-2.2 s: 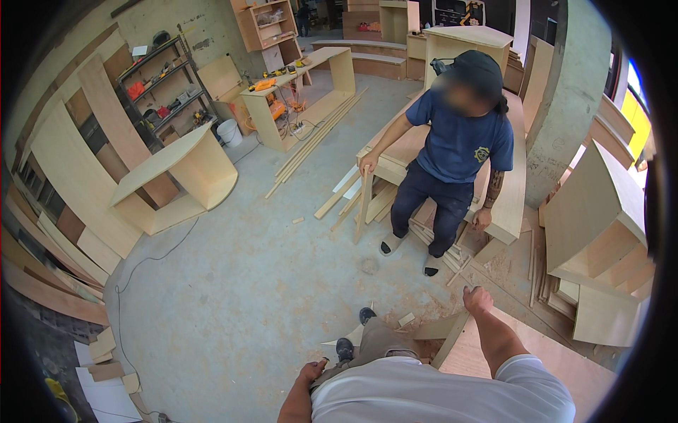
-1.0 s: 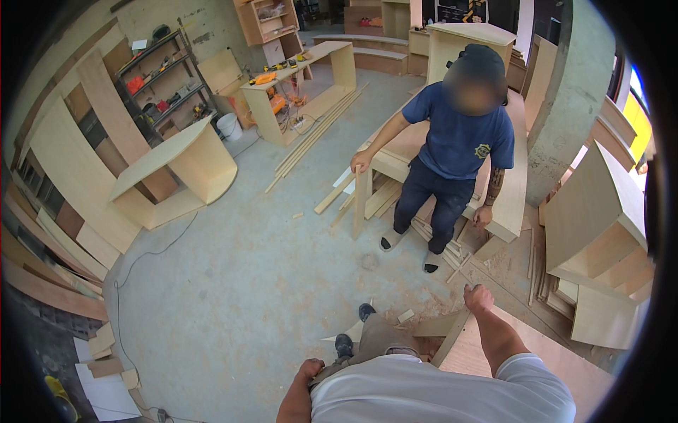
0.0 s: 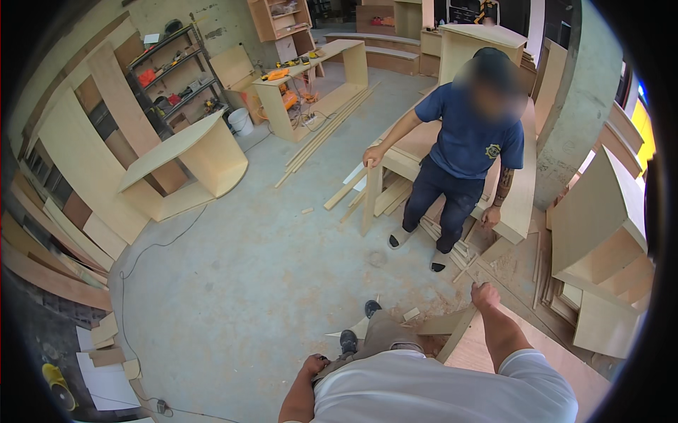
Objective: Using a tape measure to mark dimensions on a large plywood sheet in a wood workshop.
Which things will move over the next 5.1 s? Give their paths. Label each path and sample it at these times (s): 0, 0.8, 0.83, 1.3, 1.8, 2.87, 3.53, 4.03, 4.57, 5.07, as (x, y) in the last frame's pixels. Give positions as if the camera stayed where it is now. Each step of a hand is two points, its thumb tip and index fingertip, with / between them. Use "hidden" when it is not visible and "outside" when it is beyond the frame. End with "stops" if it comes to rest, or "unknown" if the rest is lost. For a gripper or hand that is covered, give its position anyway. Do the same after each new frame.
tape measure with yellow blade: (322, 360) (320, 357) (320, 358) (317, 355) (314, 355) (310, 355) (308, 355) stops
left hand: (331, 362)/(327, 362) (330, 356)/(325, 361) (330, 355)/(325, 361) (325, 351)/(320, 361) (321, 350)/(318, 358) (316, 351)/(313, 360) (314, 352)/(310, 359) stops

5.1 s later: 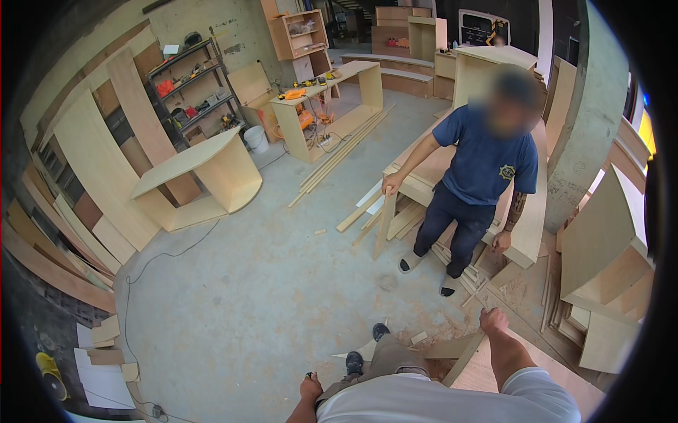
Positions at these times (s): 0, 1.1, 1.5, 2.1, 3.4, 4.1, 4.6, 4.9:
tape measure with yellow blade: (309, 376) (314, 378) (318, 378) (327, 378) stops
left hand: (317, 373)/(312, 379) (322, 376)/(315, 380) (325, 375)/(319, 374) (341, 374)/(337, 374) (331, 384)/(329, 382) (338, 378)/(332, 379) stops

